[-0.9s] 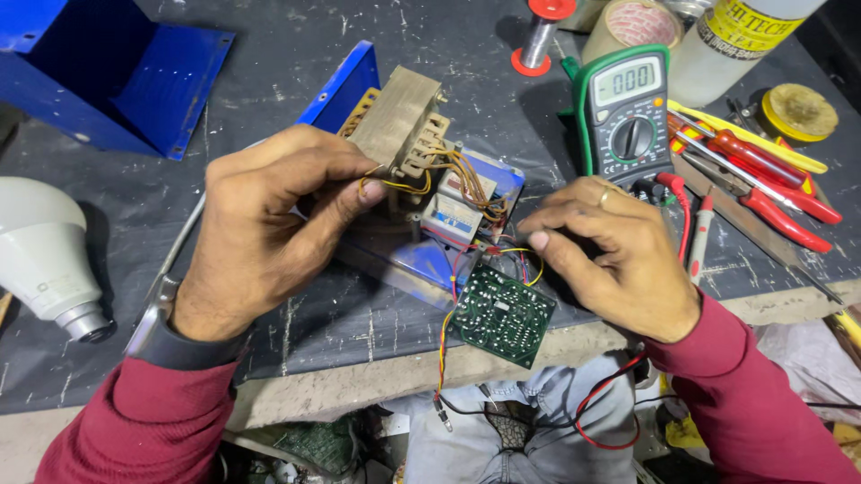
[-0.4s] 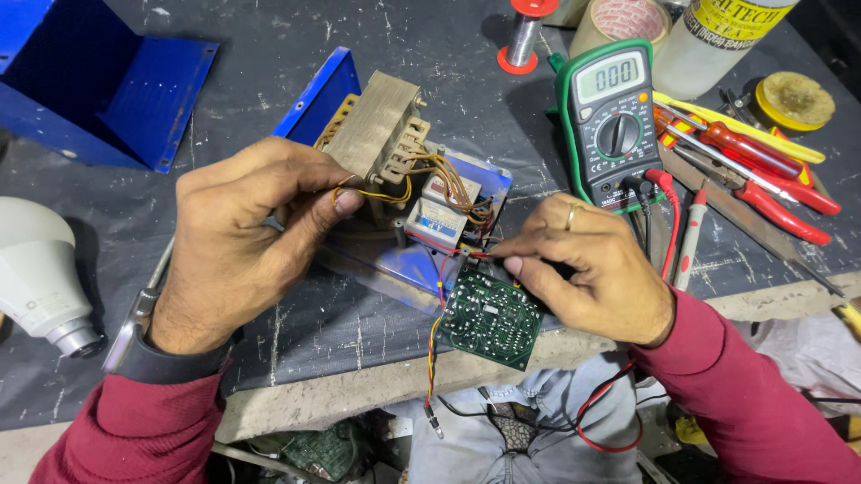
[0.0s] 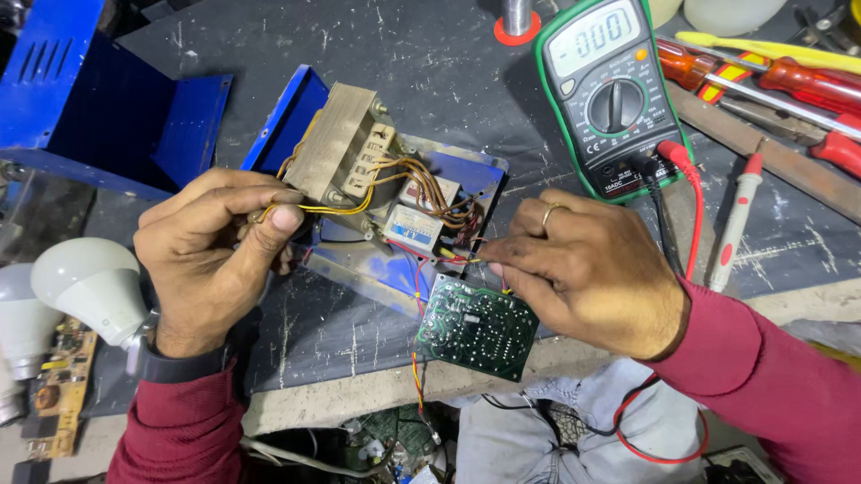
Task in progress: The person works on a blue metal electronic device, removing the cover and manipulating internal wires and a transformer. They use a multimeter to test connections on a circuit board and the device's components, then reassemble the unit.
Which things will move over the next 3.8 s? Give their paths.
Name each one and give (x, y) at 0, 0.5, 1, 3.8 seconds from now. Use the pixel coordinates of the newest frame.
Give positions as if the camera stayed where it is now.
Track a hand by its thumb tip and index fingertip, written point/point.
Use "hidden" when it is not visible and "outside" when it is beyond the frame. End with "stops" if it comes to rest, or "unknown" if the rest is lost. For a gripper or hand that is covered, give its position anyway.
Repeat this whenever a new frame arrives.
left hand: (294, 207)/(288, 195) (279, 204)/(271, 198) (280, 212)/(272, 202) (297, 225)/(284, 224)
right hand: (497, 273)/(489, 255) (506, 280)/(510, 271) (515, 281)/(518, 274) unknown

